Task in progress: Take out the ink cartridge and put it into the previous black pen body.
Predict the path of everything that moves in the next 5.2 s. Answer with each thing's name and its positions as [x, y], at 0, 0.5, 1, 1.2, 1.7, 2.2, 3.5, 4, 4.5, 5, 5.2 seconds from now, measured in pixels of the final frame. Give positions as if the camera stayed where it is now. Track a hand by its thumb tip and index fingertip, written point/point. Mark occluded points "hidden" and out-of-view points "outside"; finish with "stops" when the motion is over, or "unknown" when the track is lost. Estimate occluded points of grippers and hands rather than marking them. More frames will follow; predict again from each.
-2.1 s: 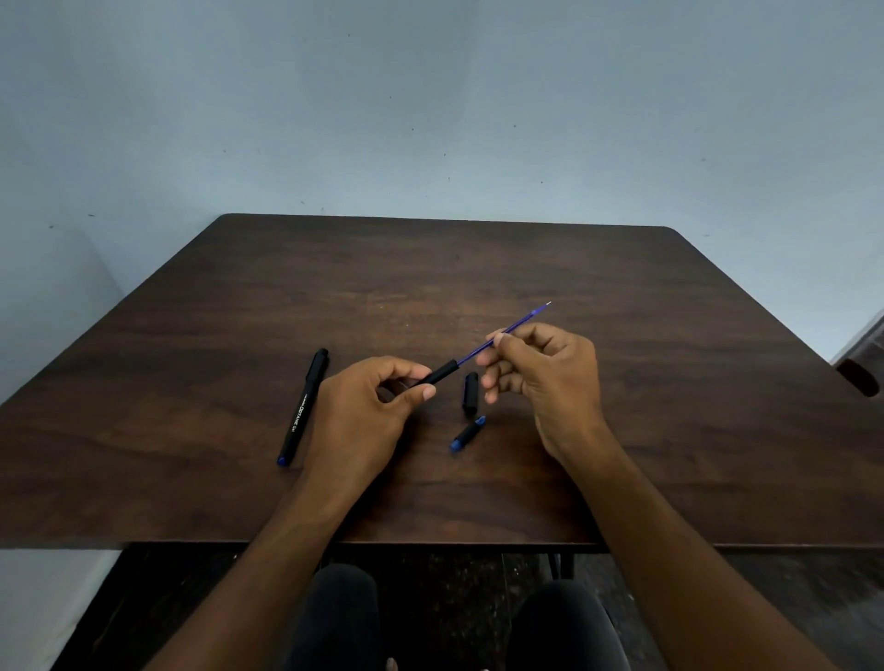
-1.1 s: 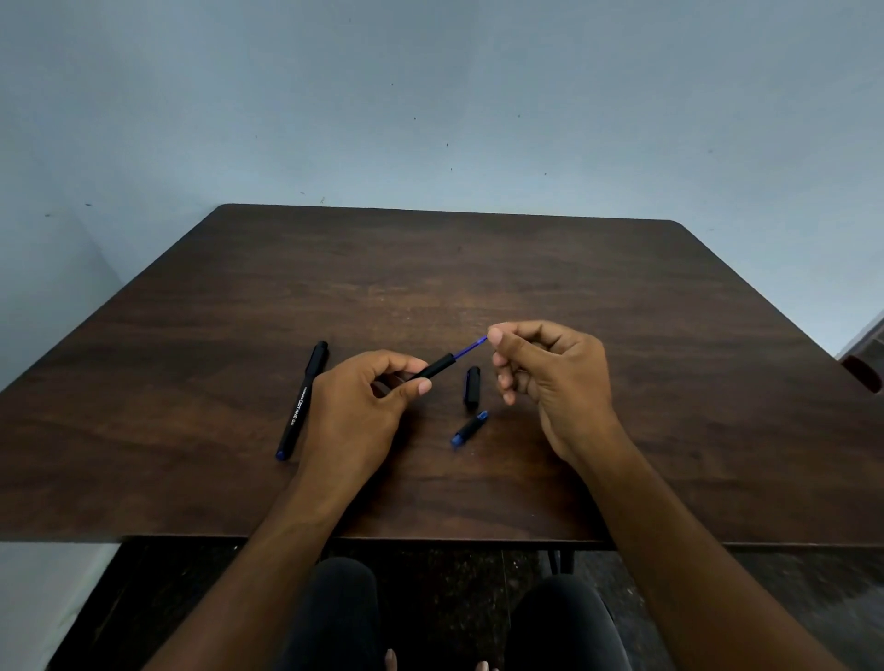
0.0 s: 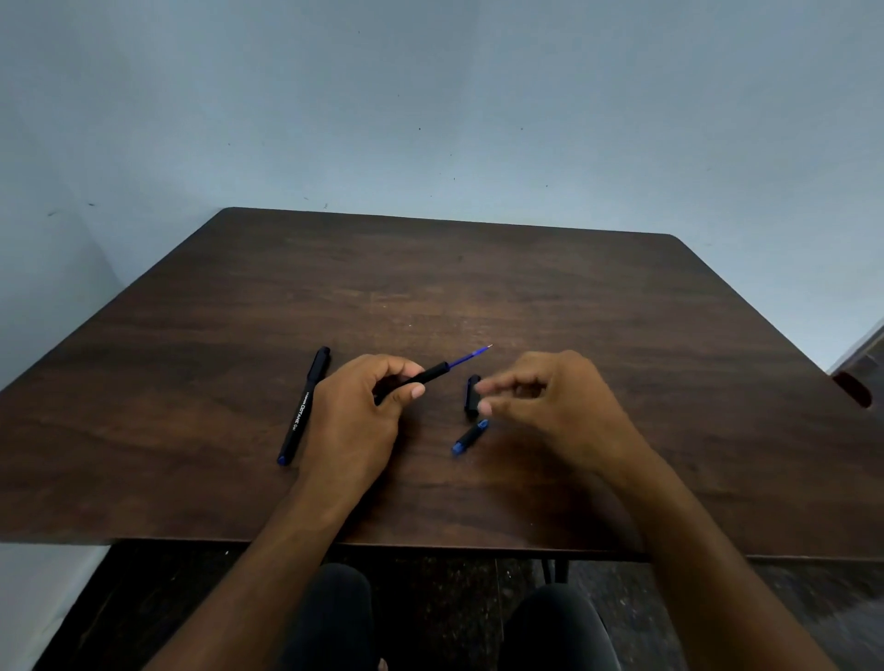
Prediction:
black and blue pen tip section: [471, 436] [479, 400] [537, 347] [539, 348] [523, 356] [487, 374] [485, 372] stops
left hand: [416, 387]/[420, 365] [419, 388]/[421, 367] [421, 392]/[423, 373] [423, 392]/[425, 373] [424, 392]/[428, 375] stops
right hand: [482, 405]/[476, 384] [475, 409]/[462, 393] [512, 354]/[510, 347] [518, 347]/[511, 347] [503, 365]/[496, 354] [471, 388]/[466, 369] [466, 366]/[476, 382] [489, 356]/[487, 364] [495, 352]/[493, 353] [495, 355]/[502, 384] [492, 350]/[494, 380]

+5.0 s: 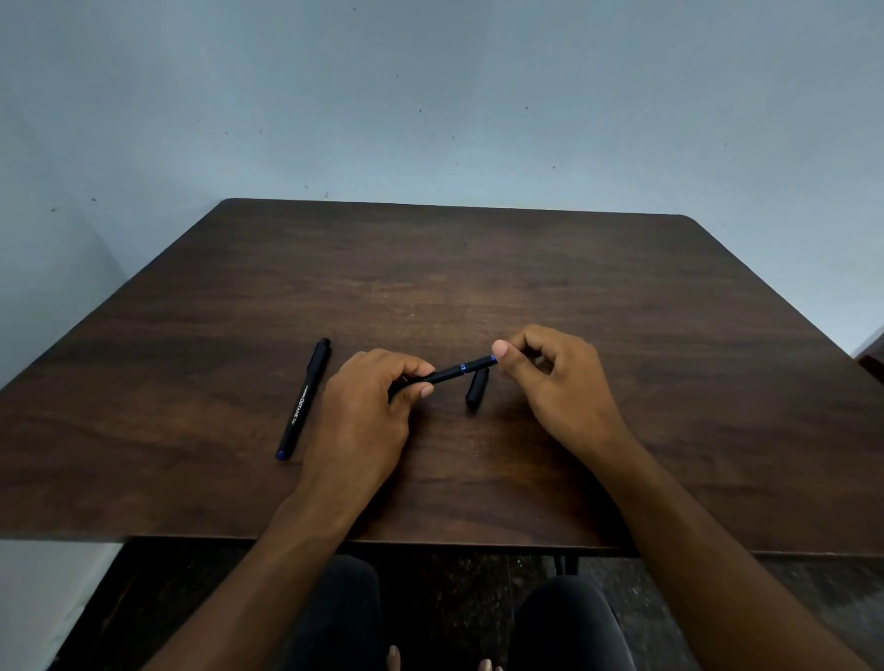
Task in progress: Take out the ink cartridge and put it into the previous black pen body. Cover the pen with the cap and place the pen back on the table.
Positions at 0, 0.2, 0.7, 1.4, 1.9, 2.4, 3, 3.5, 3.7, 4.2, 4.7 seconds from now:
black pen body: [416, 382] [415, 383] [417, 380] [417, 382] [418, 381] [417, 380] [417, 380] [410, 365] [412, 368] [409, 372] [415, 376]
black and blue pen tip section: [483, 362] [481, 362] [483, 361] [483, 365] [485, 365] [483, 362] [482, 364] [462, 336] [466, 341] [462, 346] [467, 353]
black pen cap: [477, 389] [477, 389] [477, 389] [477, 389] [477, 389] [477, 389] [477, 389] [477, 389] [477, 389] [485, 364] [511, 329]
left hand: [428, 386]/[432, 368] [426, 386]/[432, 368] [428, 382]/[434, 365] [428, 384]/[434, 367] [427, 384]/[433, 367] [427, 384]/[433, 367] [425, 386]/[435, 369] [407, 371]/[411, 350] [411, 375]/[414, 357] [411, 375]/[417, 362] [417, 378]/[421, 362]
right hand: [497, 343]/[505, 373] [494, 338]/[497, 369] [491, 338]/[500, 372] [491, 337]/[517, 381] [488, 343]/[504, 376] [487, 358]/[491, 370] [488, 348]/[515, 383] [489, 347]/[498, 349] [466, 361]/[494, 348] [475, 365]/[487, 348] [511, 318]/[507, 326]

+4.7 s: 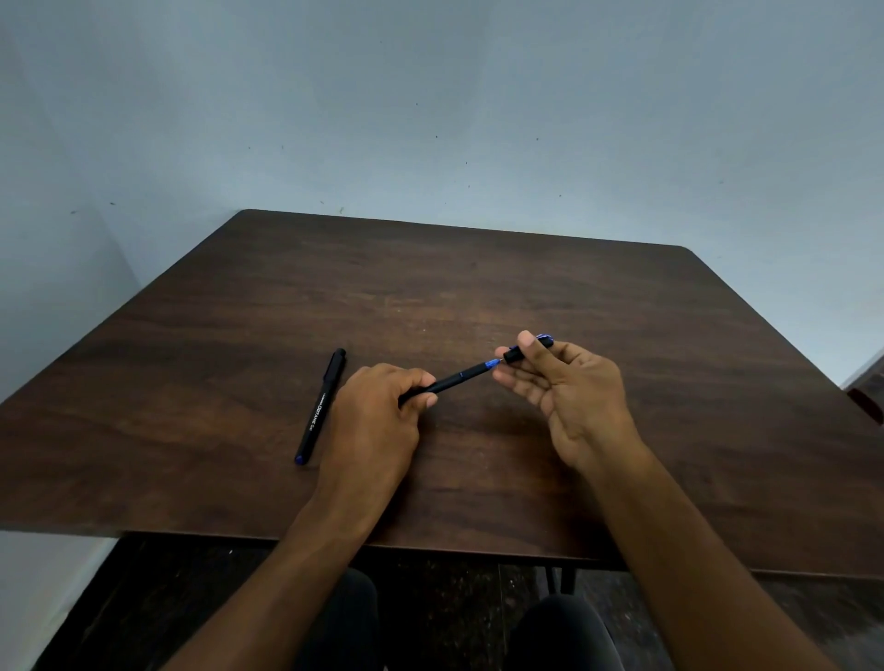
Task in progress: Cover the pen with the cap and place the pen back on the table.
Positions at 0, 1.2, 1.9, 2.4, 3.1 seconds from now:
black pen body: [428, 389] [420, 389] [421, 370] [359, 399] [348, 409]
black pen cap: [529, 349] [471, 364] [428, 331] [349, 364] [345, 369]
left hand: [430, 391]/[435, 375] [414, 392]/[425, 388] [416, 365]/[422, 374] [315, 361]/[315, 370] [333, 366]/[327, 378]
right hand: [522, 338]/[517, 345] [459, 359]/[454, 368] [421, 357]/[415, 363] [341, 376]/[364, 390] [335, 378]/[359, 392]

